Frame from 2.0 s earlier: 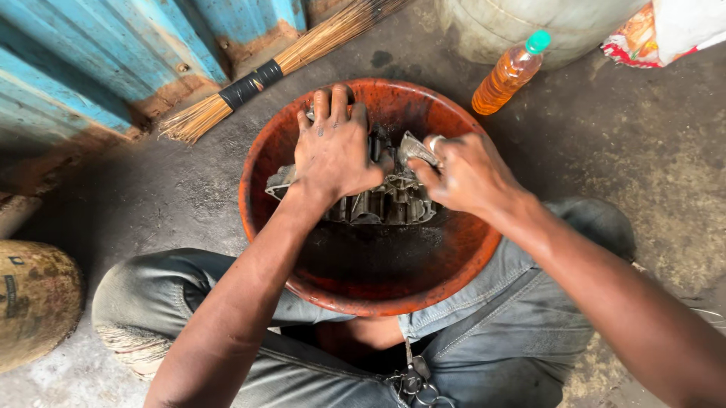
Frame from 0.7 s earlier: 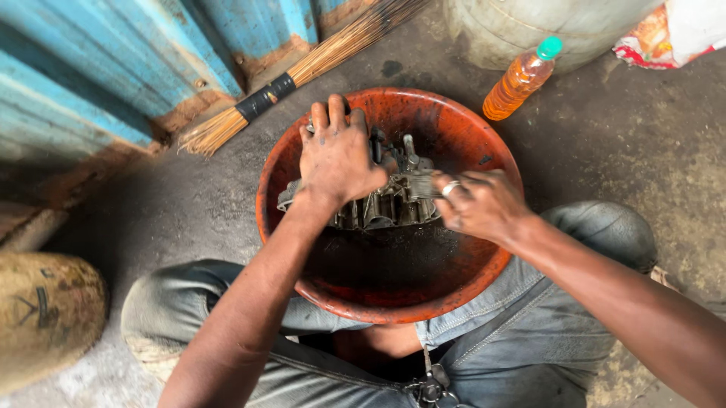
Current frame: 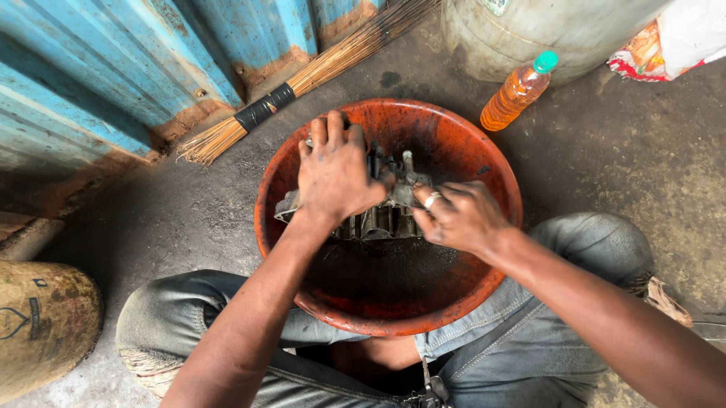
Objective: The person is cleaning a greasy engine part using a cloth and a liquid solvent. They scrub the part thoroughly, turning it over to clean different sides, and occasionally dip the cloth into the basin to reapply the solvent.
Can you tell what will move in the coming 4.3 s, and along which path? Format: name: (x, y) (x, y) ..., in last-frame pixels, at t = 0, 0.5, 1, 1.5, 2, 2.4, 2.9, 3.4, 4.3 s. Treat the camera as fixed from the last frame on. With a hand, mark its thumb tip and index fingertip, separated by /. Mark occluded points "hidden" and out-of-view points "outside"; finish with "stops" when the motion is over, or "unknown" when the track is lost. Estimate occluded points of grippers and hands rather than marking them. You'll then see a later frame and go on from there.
small grey scrubbing cloth: (408, 194) (415, 190) (429, 188) (427, 161) (408, 191) (439, 162) (433, 184) (435, 168) (431, 176)
left hand: (386, 180)/(349, 139) (379, 167)/(351, 140) (371, 165)/(346, 141) (362, 184)/(338, 159) (361, 181)/(349, 164) (379, 154)/(352, 135) (390, 157)/(362, 152) (395, 158)/(361, 145) (382, 161)/(355, 156)
right hand: (422, 206)/(424, 193) (423, 205)/(425, 194) (446, 206)/(453, 192) (430, 165)/(443, 169) (413, 178)/(411, 176) (427, 175)/(435, 176) (428, 179)/(439, 175) (425, 182)/(437, 179) (432, 183)/(440, 173)

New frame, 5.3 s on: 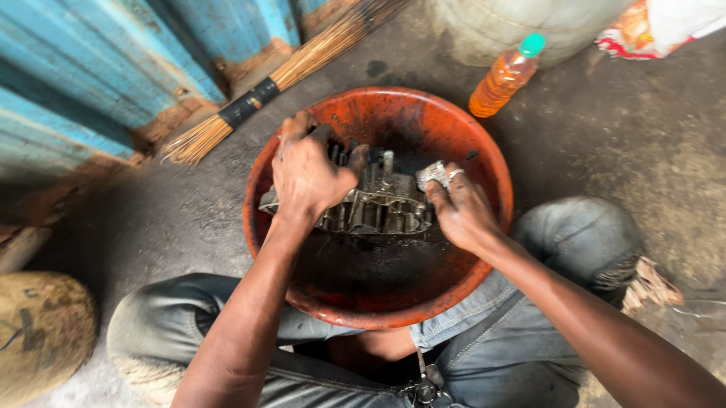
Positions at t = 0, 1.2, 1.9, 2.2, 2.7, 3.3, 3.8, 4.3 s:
greasy metal engine casing: (356, 197) (355, 219) (359, 219) (344, 201) (361, 227) (313, 220) (314, 220) (322, 217)
small grey scrubbing cloth: (432, 176) hidden (399, 172) (387, 182) (381, 150) (341, 166) (299, 184) (323, 189)
left hand: (361, 156)/(339, 151) (360, 151)/(354, 146) (345, 146)/(327, 101) (357, 201)/(353, 197) (317, 167)/(341, 170) (291, 147)/(311, 157) (305, 145)/(326, 150) (306, 155)/(327, 157)
right hand: (429, 182)/(440, 174) (390, 160)/(382, 161) (408, 172)/(400, 177) (401, 184)/(393, 190) (392, 145)/(386, 152) (397, 188)/(397, 178) (338, 184)/(300, 172) (320, 186)/(329, 165)

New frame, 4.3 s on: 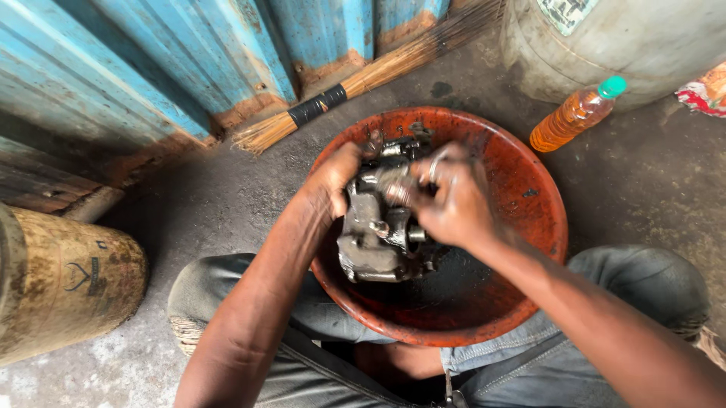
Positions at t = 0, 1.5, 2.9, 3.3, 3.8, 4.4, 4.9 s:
greasy metal engine casing: (382, 215) (450, 211) (440, 216) (435, 212) (432, 209) (419, 198) (418, 204)
small grey scrubbing cloth: (397, 187) (444, 170) (433, 176) (438, 173) (450, 171) (453, 166) (435, 148)
left hand: (377, 154)/(396, 159) (460, 124)/(469, 132) (451, 117)/(465, 137) (456, 137)/(466, 146) (453, 132)/(471, 133) (432, 129)/(450, 140) (436, 143)/(447, 155)
right hand: (395, 184)/(406, 165) (471, 169)/(443, 153) (474, 167)/(450, 176) (471, 184)/(442, 174) (470, 171)/(439, 165) (473, 161)/(456, 152) (462, 154)/(435, 128)

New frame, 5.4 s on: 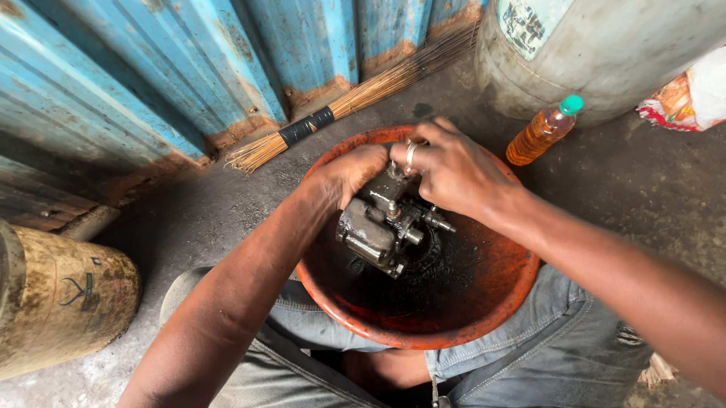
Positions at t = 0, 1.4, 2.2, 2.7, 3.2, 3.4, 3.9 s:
greasy metal engine casing: (385, 215) (382, 210) (359, 223) (371, 215) (369, 212) (369, 213) (361, 213)
small grey scrubbing cloth: (399, 169) hidden hidden (451, 151) (408, 146) (403, 150) (396, 175)
left hand: (403, 162)/(409, 172) (409, 148)/(398, 156) (384, 164)/(369, 181) (389, 168)/(387, 161) (387, 166)/(375, 163) (387, 166)/(378, 160) (374, 174)/(367, 162)
right hand: (425, 183)/(397, 160) (433, 154)/(400, 153) (426, 200)/(420, 199) (449, 162)/(454, 152) (405, 161)/(413, 143) (407, 163)/(408, 129) (426, 183)/(401, 163)

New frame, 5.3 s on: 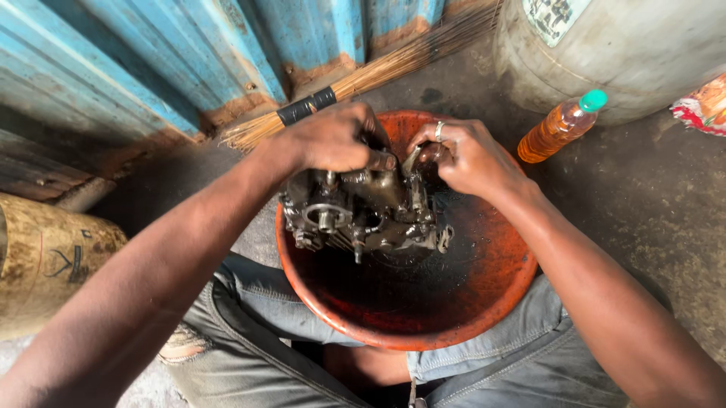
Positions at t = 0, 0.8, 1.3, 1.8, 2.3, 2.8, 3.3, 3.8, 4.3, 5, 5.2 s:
greasy metal engine casing: (361, 204) (363, 208) (369, 209) (358, 201) (341, 196) (373, 194) (378, 196) (373, 200) (370, 210) (371, 196) (373, 196)
small grey scrubbing cloth: (417, 160) (422, 171) (422, 169) (445, 165) (415, 195) (426, 186) (444, 171) (374, 214) (356, 169) (365, 242) (383, 198)
left hand: (386, 165)/(373, 145) (367, 165)/(364, 131) (372, 158)/(371, 132) (365, 145)/(355, 135) (326, 126)/(327, 143) (361, 129)/(364, 131) (375, 120)/(384, 119) (377, 123)/(397, 123) (373, 133)/(391, 129) (371, 120)/(384, 134) (369, 116)/(381, 119)
right hand: (443, 162)/(412, 154) (421, 172)/(420, 168) (424, 167)/(422, 170) (447, 185)/(437, 172) (421, 215)/(411, 190) (428, 212)/(433, 202) (433, 186)/(440, 160) (373, 216)/(377, 205) (370, 190)/(370, 182) (378, 242)/(364, 233) (386, 200)/(400, 197)

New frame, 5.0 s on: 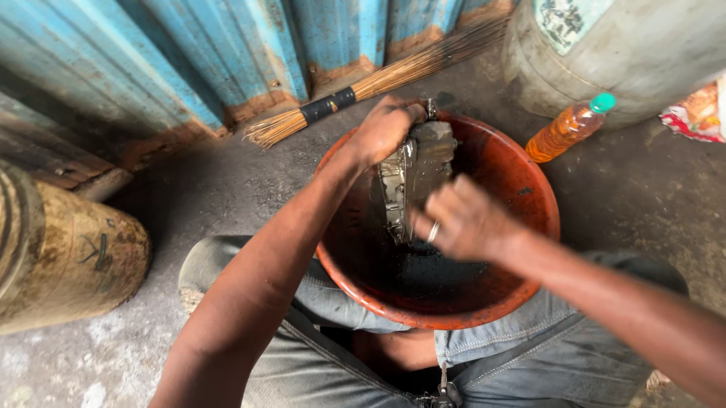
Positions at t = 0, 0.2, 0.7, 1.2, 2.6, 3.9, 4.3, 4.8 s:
greasy metal engine casing: (414, 181) (414, 182) (417, 176) (421, 177) (430, 176) (406, 170) (376, 168) (388, 176)
small grey scrubbing cloth: (415, 221) (432, 181) (430, 213) (426, 257) (391, 237) (445, 205) (445, 175) (463, 178)
left hand: (421, 110)/(427, 124) (416, 107)/(422, 111) (407, 108)/(421, 113) (410, 110)/(420, 121) (441, 110)/(446, 121) (401, 102)/(418, 106) (349, 106)/(377, 112) (367, 149)/(393, 134)
right hand: (426, 221)/(414, 212) (434, 183)/(449, 179) (436, 214)/(421, 197) (444, 248)/(438, 244) (415, 260)/(403, 248) (465, 213)/(455, 202) (458, 192)/(449, 179) (461, 191)/(459, 190)

